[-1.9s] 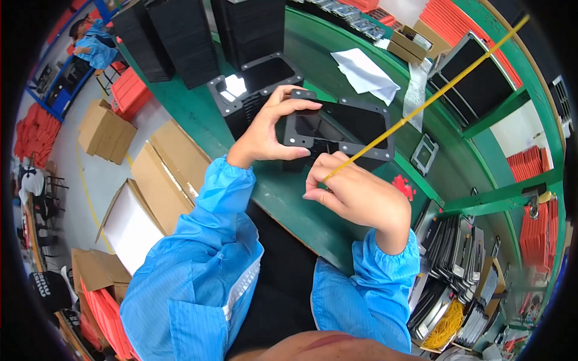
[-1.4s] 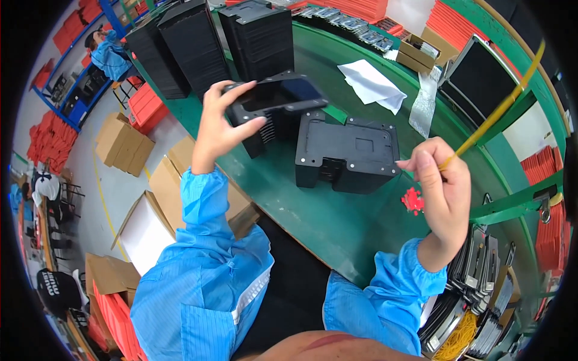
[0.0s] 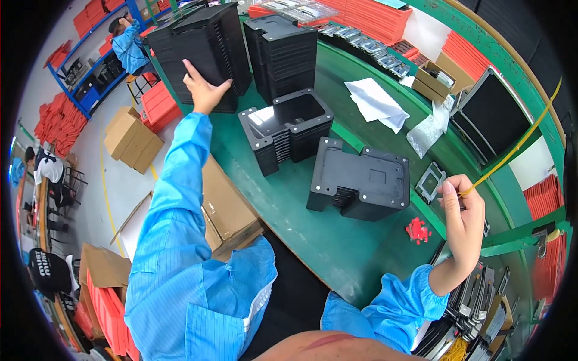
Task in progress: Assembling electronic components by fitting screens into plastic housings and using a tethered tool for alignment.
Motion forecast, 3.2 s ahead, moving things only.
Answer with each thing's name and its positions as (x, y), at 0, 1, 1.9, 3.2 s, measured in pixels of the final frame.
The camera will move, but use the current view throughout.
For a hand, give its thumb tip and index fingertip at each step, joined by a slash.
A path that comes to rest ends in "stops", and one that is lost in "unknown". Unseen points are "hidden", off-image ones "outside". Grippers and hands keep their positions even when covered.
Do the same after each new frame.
thin tool on a yellow tether: (449, 196) (458, 198) (451, 137) (451, 137)
tall stack of black trays: (206, 56) (197, 67) (204, 82) (204, 82)
silver phone housing frame: (431, 180) (431, 180) (440, 173) (354, 172)
left hand: (226, 82)/(180, 64) (227, 98)/(181, 88) (336, 208)/(317, 127) (332, 206)/(334, 143)
right hand: (444, 184)/(443, 193) (448, 185)/(446, 189) (450, 178)/(453, 182) (381, 174)/(390, 169)

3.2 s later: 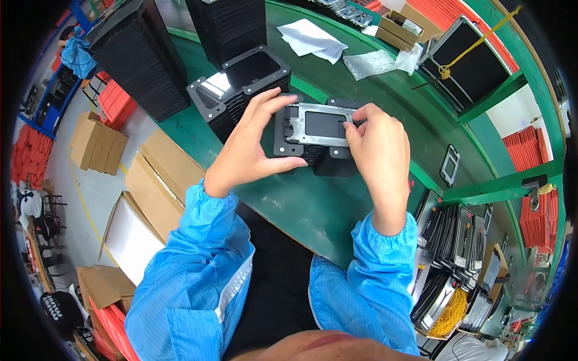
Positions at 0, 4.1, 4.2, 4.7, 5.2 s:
silver phone housing frame: (322, 125) (334, 125) stops
left hand: (302, 166)/(294, 97) (73, 230)/(104, 197) (77, 237)/(106, 203) (109, 195)/(147, 161) (319, 220)/(321, 225)

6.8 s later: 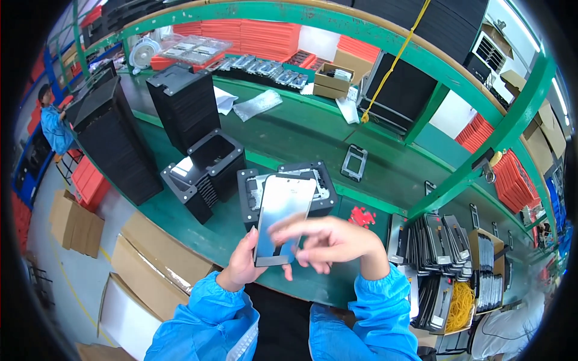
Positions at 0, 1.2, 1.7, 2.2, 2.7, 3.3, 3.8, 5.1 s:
thin tool on a yellow tether: (354, 132) (354, 132) (354, 132) (354, 132) (281, 200) (294, 222) (367, 147) (396, 146)
black plastic tray: (287, 190) (287, 190) (287, 190) (287, 190) (287, 190) (289, 187) (202, 159) (205, 160)
silver phone housing frame: (354, 162) (354, 162) (354, 162) (354, 162) (354, 162) (354, 162) (354, 162) (284, 191)
phone screen panel: (284, 219) (288, 183) (286, 188) (286, 188) (286, 188) (288, 184) (202, 157) (205, 160)
left hand: (252, 226)/(292, 217) (288, 208)/(288, 156) (279, 201)/(279, 155) (253, 205)/(257, 180) (257, 216)/(261, 185) (260, 221)/(264, 181) (195, 199)/(182, 169) (213, 203)/(191, 171)
right hand: (301, 244)/(283, 221) (320, 184)/(315, 180) (317, 188)/(311, 173) (386, 162)/(386, 150) (285, 218)/(296, 233) (278, 217)/(291, 227) (382, 130)/(359, 145) (301, 186)/(311, 189)

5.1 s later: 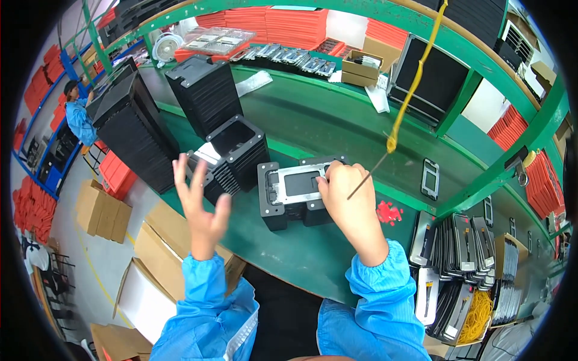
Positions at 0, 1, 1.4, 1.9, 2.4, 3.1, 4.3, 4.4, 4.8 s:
phone screen panel: (423, 238) (422, 226) (383, 227) (348, 261) (334, 247) (290, 180) (309, 175) (308, 177) (305, 184)
left hand: (228, 194)/(206, 161) (309, 272)/(317, 261) (347, 282)/(355, 233) (340, 276)/(354, 245) (331, 263)/(340, 240) (261, 218)/(284, 170) (306, 200)/(303, 146) (306, 201)/(304, 148) (291, 192)/(289, 149)
right hand: (322, 177)/(332, 180) (412, 238)/(424, 225) (381, 258)/(390, 242) (366, 254)/(366, 246) (381, 210)/(385, 208) (327, 239)/(306, 229) (336, 176)/(343, 183) (335, 180)/(345, 189) (338, 180)/(346, 194)

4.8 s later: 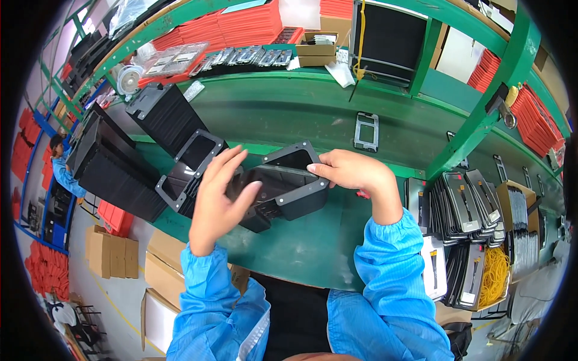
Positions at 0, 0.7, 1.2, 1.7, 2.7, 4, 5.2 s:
thin tool on a yellow tether: (354, 90) (312, 153) (270, 229) (337, 139) (338, 86) stops
black plastic tray: (278, 180) (278, 180) (277, 180) (226, 174) (188, 165) stops
silver phone housing frame: (366, 132) (366, 132) (366, 132) (366, 132) (345, 135) (300, 142) (278, 177)
phone screen panel: (278, 177) (278, 177) (278, 178) (228, 172) (188, 164) stops
left hand: (260, 191)/(246, 150) (238, 198)/(246, 179) (255, 219)/(251, 185) (228, 218)/(206, 177) (188, 200)/(165, 180) (188, 200)/(164, 178) (191, 199)/(159, 176)
right hand: (308, 167)/(323, 178) (315, 121)/(285, 128) (267, 238)/(272, 238) (330, 137)/(326, 165) (352, 127)/(355, 121) (318, 144)/(324, 143) (248, 196)/(256, 190)

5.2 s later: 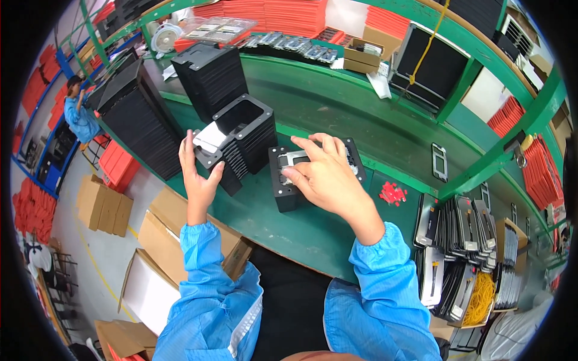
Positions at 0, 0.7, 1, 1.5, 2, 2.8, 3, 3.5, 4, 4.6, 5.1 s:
phone screen panel: (426, 219) (424, 206) (424, 191) (335, 235) (331, 232) (296, 172) (315, 158) (331, 153) (329, 157) (325, 160) (320, 163)
left hand: (221, 165)/(194, 133) (301, 234)/(284, 197) (282, 243)/(283, 211) (332, 265)/(337, 228) (327, 258)/(332, 222) (267, 192)/(298, 170) (281, 190)/(291, 153) (315, 170)/(318, 130) (317, 172)/(326, 130) (314, 179)/(321, 134) (288, 181)/(290, 152)
right hand: (291, 172)/(297, 168) (421, 212)/(436, 198) (419, 209)/(428, 193) (340, 236)/(341, 222) (396, 205)/(397, 205) (348, 222)/(320, 198) (365, 186)/(344, 166) (374, 144)/(376, 148) (348, 153)/(357, 165) (344, 159)/(354, 170) (370, 137)/(368, 151)

